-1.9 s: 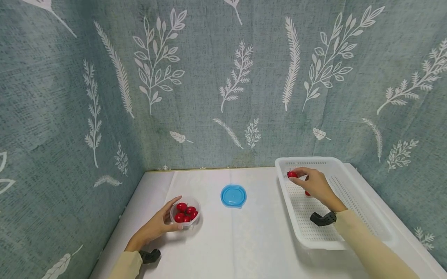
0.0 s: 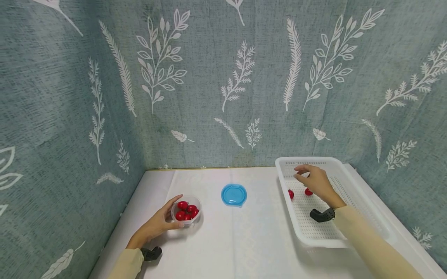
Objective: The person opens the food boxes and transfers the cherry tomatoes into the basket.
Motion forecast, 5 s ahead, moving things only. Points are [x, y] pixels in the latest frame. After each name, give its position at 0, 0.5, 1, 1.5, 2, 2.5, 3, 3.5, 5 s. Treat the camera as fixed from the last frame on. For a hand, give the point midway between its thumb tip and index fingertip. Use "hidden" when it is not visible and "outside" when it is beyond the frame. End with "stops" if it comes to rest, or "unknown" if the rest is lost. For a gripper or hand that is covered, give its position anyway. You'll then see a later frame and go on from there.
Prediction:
right hand: [288, 172] [263, 173] [239, 177] [218, 184] [201, 194] [188, 202] [181, 206] [180, 207] [180, 210]

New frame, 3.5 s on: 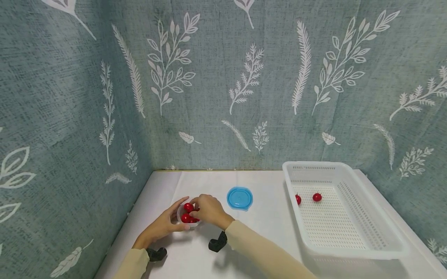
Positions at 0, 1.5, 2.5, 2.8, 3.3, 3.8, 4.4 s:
red cherry tomato: [189, 208] [192, 211] [198, 205] [203, 201] [213, 196] [225, 193] [242, 188]
right hand: [185, 208] [186, 211] [191, 205] [196, 200] [206, 197] [218, 194] [234, 189]

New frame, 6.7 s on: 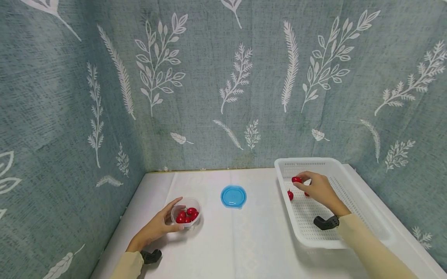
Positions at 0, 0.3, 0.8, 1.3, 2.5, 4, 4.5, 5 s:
red cherry tomato: [297, 180] [305, 180] [312, 182] [319, 184] hidden [312, 188] stops
right hand: [288, 180] [296, 180] [304, 183] [312, 185] [278, 181] [218, 196] [198, 207] [188, 210]

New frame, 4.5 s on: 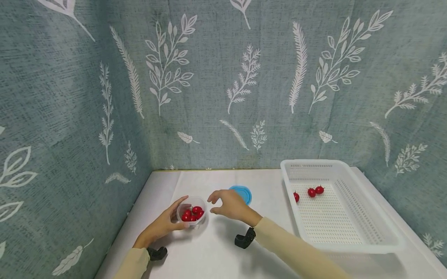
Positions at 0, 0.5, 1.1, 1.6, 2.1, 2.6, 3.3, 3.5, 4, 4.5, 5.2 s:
red cherry tomato: [197, 210] [197, 210] [197, 210] [197, 210] [197, 210] [196, 211] [198, 212] [198, 212] [197, 212] [196, 212] [208, 198]
right hand: [204, 206] [194, 209] [188, 212] [186, 214] [187, 211] [188, 213] [188, 218] [188, 218] [188, 218] [189, 214] [201, 200]

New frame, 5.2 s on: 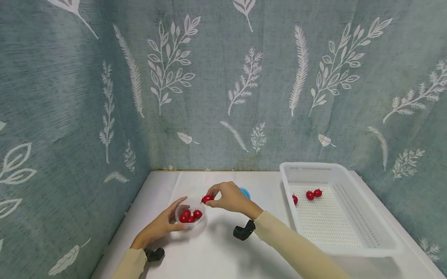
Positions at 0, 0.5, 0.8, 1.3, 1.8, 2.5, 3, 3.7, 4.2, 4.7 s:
red cherry tomato: [207, 199] [229, 194] [243, 191] [260, 188] [277, 190] [297, 189] [308, 190] [321, 191] [326, 192] [328, 215]
right hand: [201, 201] [223, 195] [235, 193] [251, 190] [269, 191] [289, 190] [300, 191] [314, 193] [319, 194] [318, 191]

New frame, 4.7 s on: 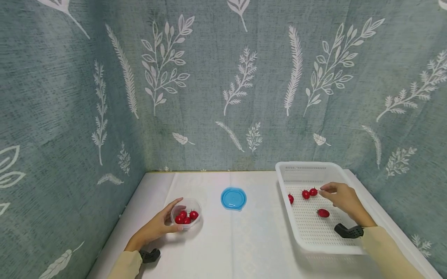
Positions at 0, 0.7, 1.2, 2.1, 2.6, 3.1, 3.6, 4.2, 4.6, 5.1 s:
right hand: [313, 190] [284, 183] [264, 184] [227, 190] [210, 197] [197, 206] [184, 213] [184, 215] [184, 220] [182, 222]

